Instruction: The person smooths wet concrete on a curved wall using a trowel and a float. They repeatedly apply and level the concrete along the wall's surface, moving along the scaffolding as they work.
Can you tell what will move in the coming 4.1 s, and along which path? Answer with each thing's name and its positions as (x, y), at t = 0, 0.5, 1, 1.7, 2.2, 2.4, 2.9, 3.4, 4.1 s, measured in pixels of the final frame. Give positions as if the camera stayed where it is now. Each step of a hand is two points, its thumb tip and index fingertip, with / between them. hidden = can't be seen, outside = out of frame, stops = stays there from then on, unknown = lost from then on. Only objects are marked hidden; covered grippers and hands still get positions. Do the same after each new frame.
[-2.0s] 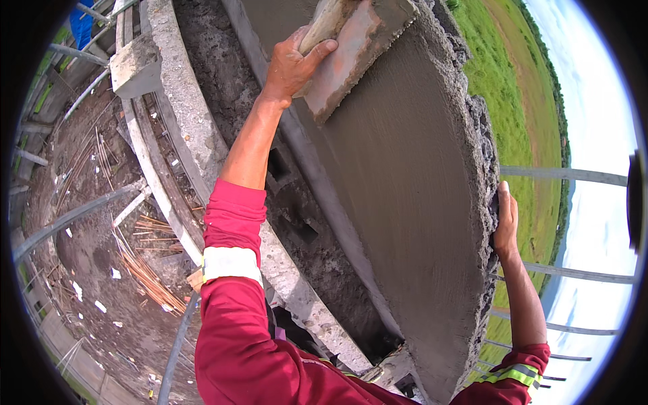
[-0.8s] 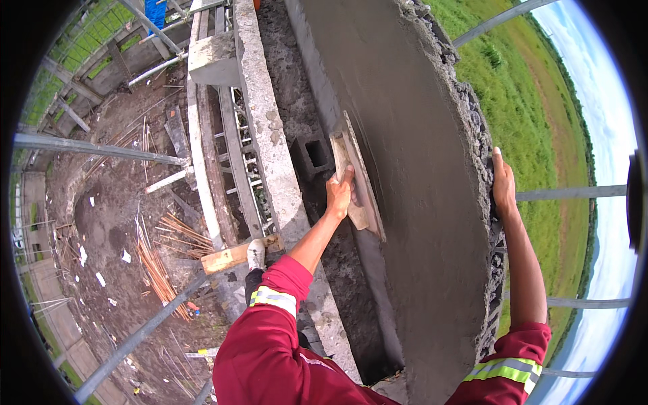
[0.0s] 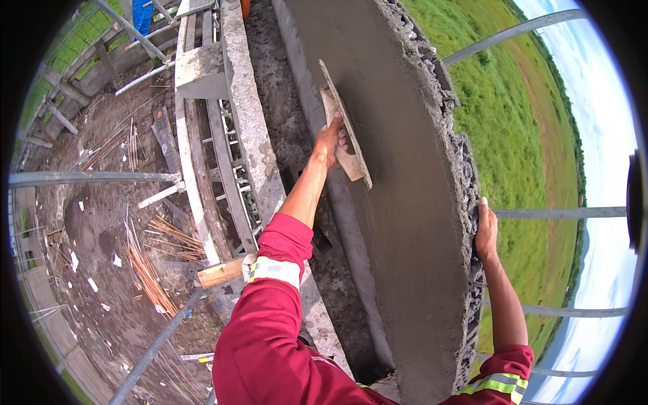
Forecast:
rectangular plastering float with wooden handle: (344, 127) (396, 102) (352, 81) (319, 54) (382, 112) (402, 202) (343, 168) (340, 86) (391, 61)
left hand: (338, 113)/(342, 125) (383, 82)/(384, 94) (338, 65)/(343, 76) (314, 42)/(312, 53) (373, 123)/(359, 103) (394, 214)/(389, 176) (339, 161)/(340, 170) (325, 71)/(330, 82) (379, 44)/(376, 58)
right hand: (484, 200)/(474, 217) (484, 201)/(474, 215) (488, 204)/(476, 216) (488, 208)/(482, 226) (495, 211)/(485, 223) (495, 208)/(485, 222) (492, 205)/(482, 219) stops

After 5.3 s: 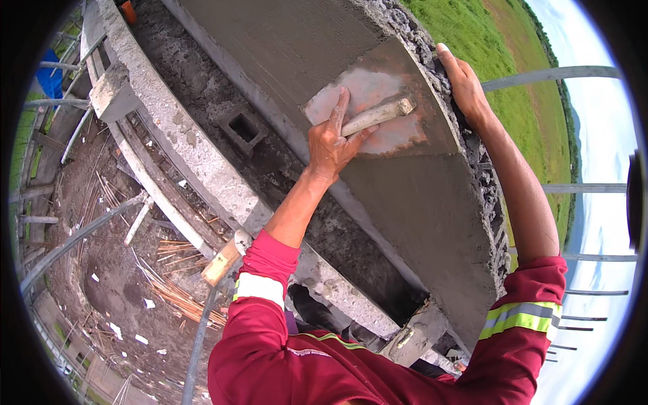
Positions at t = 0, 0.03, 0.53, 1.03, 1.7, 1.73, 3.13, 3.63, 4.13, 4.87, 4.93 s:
rectangular plastering float with wooden handle: (380, 111) (387, 122) (394, 239) (321, 208) (297, 125) (296, 119) (259, 65) (268, 25) (408, 153) (337, 183) (335, 171)
left hand: (371, 128)/(340, 88) (378, 140)/(350, 99) (389, 251)/(375, 227) (311, 202)/(318, 206) (279, 115)/(288, 125) (278, 110)/(287, 118) (241, 56)/(250, 67) (257, 13)/(260, 26) (399, 174)/(376, 140) (325, 176)/(328, 182) (324, 164)/(328, 172)
right hand: (442, 46)/(434, 64) (441, 46)/(433, 62) (424, 37)/(420, 51) (538, 153)/(530, 122) (492, 179)/(485, 195) (493, 180)/(488, 197) (503, 188)/(496, 205) (498, 187)/(492, 203) (495, 181)/(485, 190) (496, 173)/(485, 175) (496, 173)/(486, 176)

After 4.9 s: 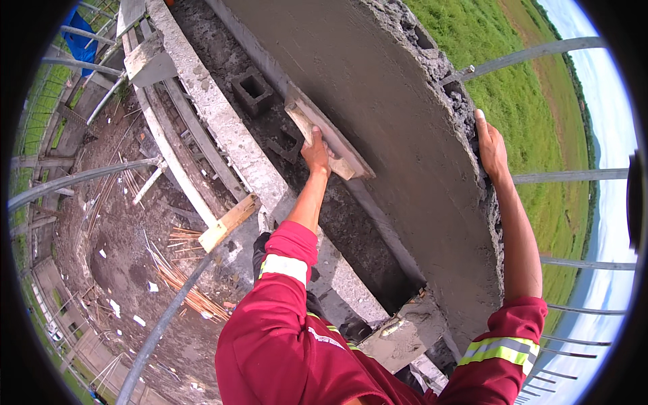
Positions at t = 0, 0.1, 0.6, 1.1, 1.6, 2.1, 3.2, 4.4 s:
rectangular plastering float with wooden handle: (328, 136) (328, 126) (387, 112) (372, 130) (354, 73) (452, 234) (399, 157) (424, 316)
left hand: (316, 126)/(321, 136) (317, 116)/(322, 127) (384, 124)/(368, 110) (362, 149)/(349, 126) (355, 69)/(338, 60) (441, 246)/(438, 213) (381, 133)/(391, 148) (408, 306)/(417, 297)
right hand: (480, 112)/(476, 127) (480, 112)/(476, 129) (481, 110)/(476, 129) (481, 110)/(476, 127) (472, 113)/(470, 114) (468, 107)/(462, 106) (462, 103)/(452, 115) (413, 319)/(412, 308)

